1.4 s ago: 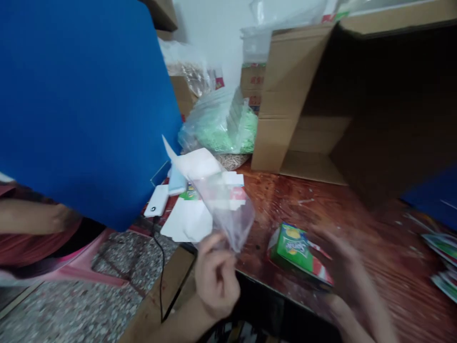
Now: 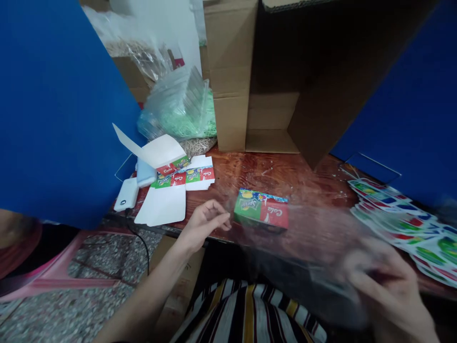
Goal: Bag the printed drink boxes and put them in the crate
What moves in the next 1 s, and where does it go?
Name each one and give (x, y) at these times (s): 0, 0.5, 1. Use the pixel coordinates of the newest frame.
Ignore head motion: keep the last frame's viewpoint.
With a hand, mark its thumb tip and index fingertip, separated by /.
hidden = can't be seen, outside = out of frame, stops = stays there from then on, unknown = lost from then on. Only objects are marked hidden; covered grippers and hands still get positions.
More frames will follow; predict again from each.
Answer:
clear plastic bag: (303, 262) (294, 239) (349, 299)
left hand: (231, 215)/(225, 215) (243, 225)/(239, 226) (250, 242)/(258, 242)
right hand: (345, 261)/(350, 226) (346, 234)/(362, 215) unknown

